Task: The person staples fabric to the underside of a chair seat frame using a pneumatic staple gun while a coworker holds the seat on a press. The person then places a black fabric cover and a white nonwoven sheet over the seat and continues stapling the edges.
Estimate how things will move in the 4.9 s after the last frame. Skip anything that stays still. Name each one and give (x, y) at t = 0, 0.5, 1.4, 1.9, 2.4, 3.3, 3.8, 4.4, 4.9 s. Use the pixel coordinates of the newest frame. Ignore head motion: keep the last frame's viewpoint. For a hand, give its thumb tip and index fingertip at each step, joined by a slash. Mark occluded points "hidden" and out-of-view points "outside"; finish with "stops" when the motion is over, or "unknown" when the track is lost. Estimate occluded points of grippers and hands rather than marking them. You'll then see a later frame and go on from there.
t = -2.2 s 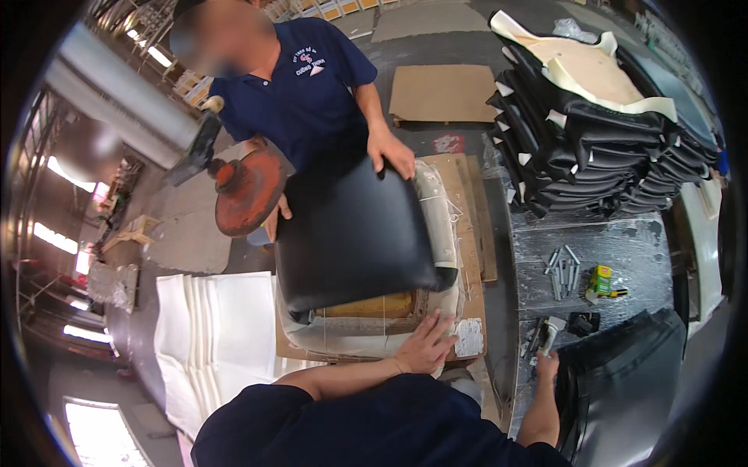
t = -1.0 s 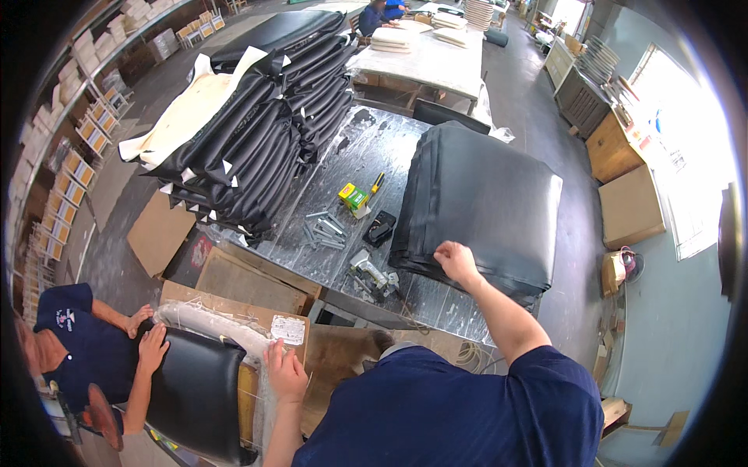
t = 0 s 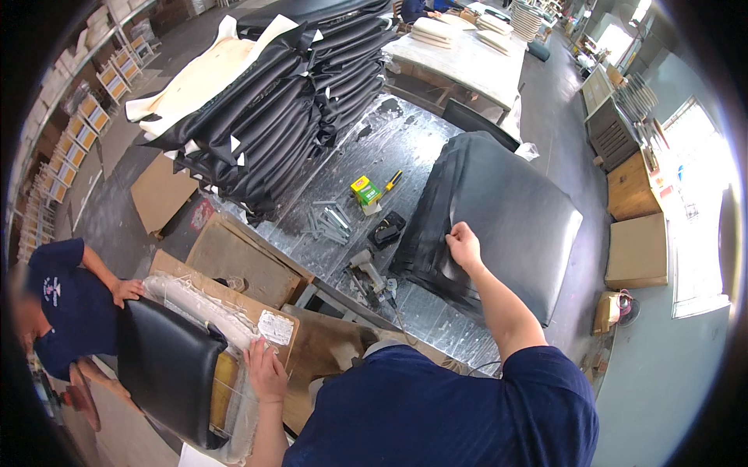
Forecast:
black vinyl cover sheet: (510, 222) (522, 213) (502, 233) (490, 238) (484, 246) (481, 263) (489, 261) (512, 244) (477, 246)
left hand: (273, 355)/(271, 344) (264, 355)/(249, 339) (409, 289)/(410, 282) (430, 255)/(436, 260) (435, 281)/(439, 280) (433, 254)/(432, 259) (447, 279)/(444, 280) (481, 296)/(474, 297) (400, 361)/(374, 341)
right hand: (444, 232)/(449, 228) (485, 235)/(483, 228) (446, 245)/(450, 243) (424, 293)/(427, 288) (465, 323)/(462, 320) (474, 349)/(469, 346) (478, 362)/(493, 362) (482, 300)/(480, 282) (407, 362)/(408, 353)

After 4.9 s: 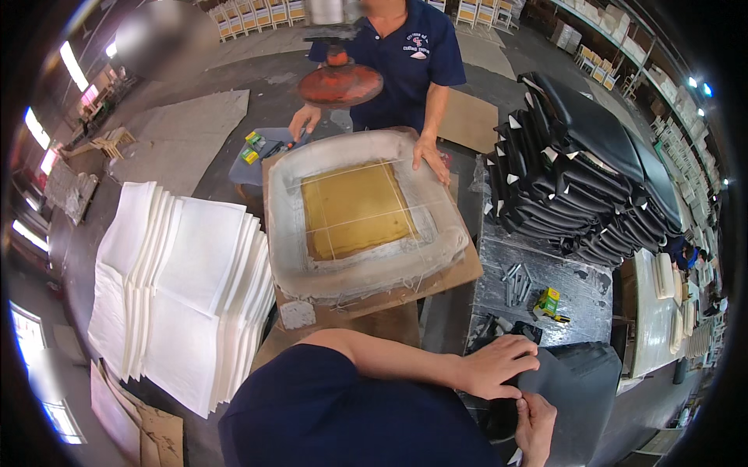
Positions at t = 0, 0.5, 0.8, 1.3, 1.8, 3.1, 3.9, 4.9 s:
black vinyl cover sheet: (561, 403) (333, 362) (290, 339) (303, 279) (313, 222) (345, 203) (344, 207) (292, 221)
left hand: (517, 393)/(527, 368) (335, 346)/(353, 336) (285, 322)/(299, 308) (200, 277)/(208, 263) (198, 228)/(207, 218) (249, 236)/(248, 235) (260, 242)/(260, 248) (281, 293)/(275, 275)
right hand: (519, 398)/(520, 395) (411, 371)/(412, 364) (394, 347)/(394, 336) (502, 307)/(486, 289) (505, 250)/(486, 226) (454, 244)/(462, 243) (446, 252)/(451, 253) (346, 284)/(350, 275)

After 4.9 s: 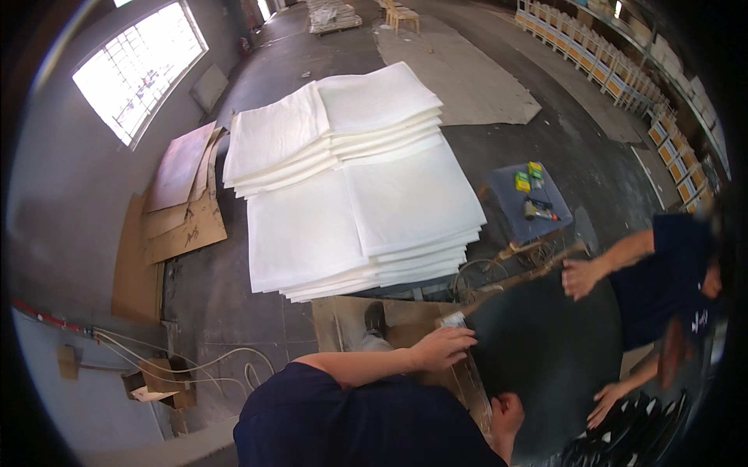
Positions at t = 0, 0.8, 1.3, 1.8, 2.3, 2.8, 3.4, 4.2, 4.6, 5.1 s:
black vinyl cover sheet: (547, 356) (538, 303) stops
plywood seat with white foam: (278, 131) (278, 131) (267, 133) (279, 145) (286, 138) (286, 156) (340, 253) (346, 250) (343, 250) (328, 244)
left hand: (460, 354)/(473, 338) (299, 150)/(301, 161) (288, 137)/(296, 141) (286, 165)/(290, 175) (287, 146)/(295, 148) (286, 182)/(296, 180) (349, 287)/(357, 289) (342, 281)/(359, 287) (347, 283)/(359, 289) (327, 282)/(338, 289)
right hand: (493, 400)/(501, 396) (497, 372)/(506, 377) (491, 372)/(502, 380) (492, 374)/(504, 382) (490, 390)/(505, 399) (482, 352)/(484, 360) (413, 259)/(413, 265) (384, 275)/(392, 280) (390, 270)/(399, 275) (393, 237)/(384, 220)

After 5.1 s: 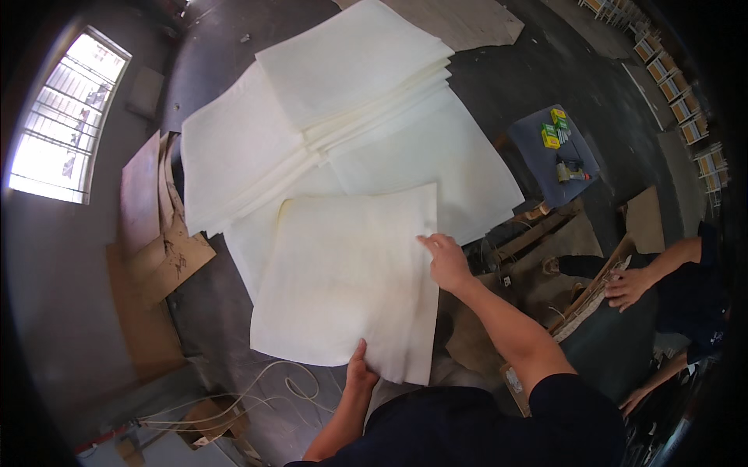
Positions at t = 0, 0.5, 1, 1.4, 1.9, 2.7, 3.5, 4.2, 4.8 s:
plywood seat with white foam: (348, 280) (339, 274) (302, 189) (366, 146) (482, 335) (524, 102) (647, 327) (647, 388) (650, 392)
left hand: (362, 332)/(375, 329) (346, 328)/(353, 323) (258, 298)/(277, 275) (309, 330)/(316, 319) (420, 365)/(413, 273) unknown
right hand: (431, 259)/(415, 239) (405, 347)/(358, 326) (325, 157)/(315, 132) (486, 61)/(454, 21) (519, 331)/(490, 289) (530, 228)/(517, 225) (621, 415)/(622, 367) (595, 448)/(610, 428) (606, 446)/(616, 425)

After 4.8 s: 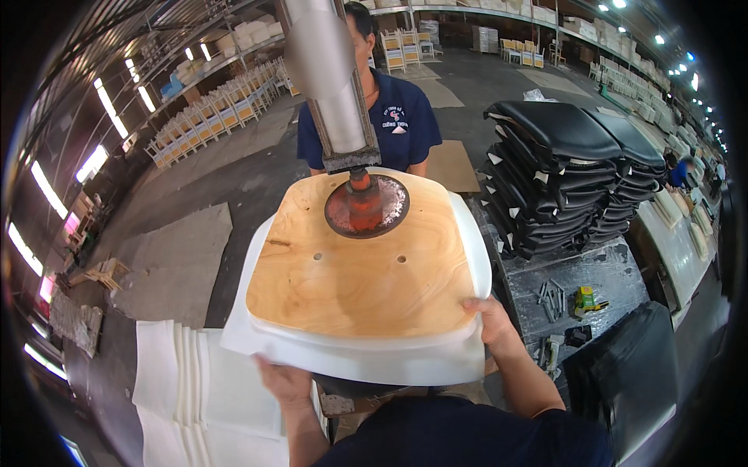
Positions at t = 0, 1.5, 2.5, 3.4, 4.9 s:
plywood seat with white foam: (360, 269) (392, 304) (393, 302) (390, 302) (399, 304)
left hand: (256, 347)/(270, 322) (301, 343)/(317, 338) (309, 344)/(314, 347) (312, 347)/(305, 339) (308, 335)/(309, 340)
right hand: (460, 304)/(450, 283) (468, 313)/(471, 302) (470, 315)/(476, 300) (466, 318)/(486, 315) (493, 300)/(489, 306)

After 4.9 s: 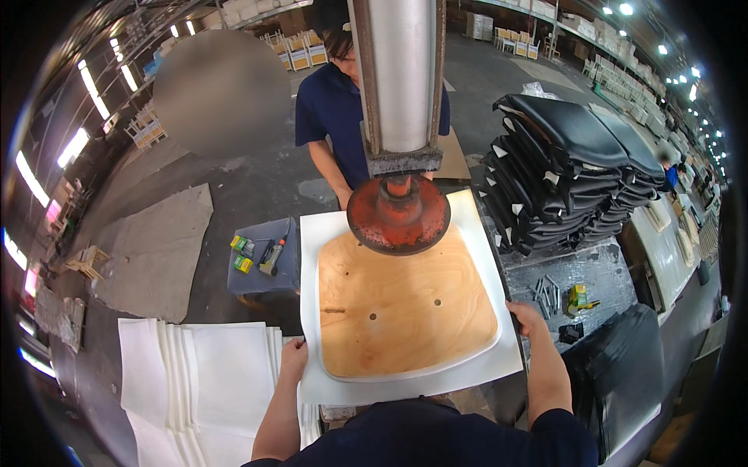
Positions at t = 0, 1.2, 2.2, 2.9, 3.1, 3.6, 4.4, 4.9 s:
black vinyl cover sheet: (510, 306) (494, 292) (303, 332) (301, 327) (308, 326) (502, 304) (310, 307) (313, 302)

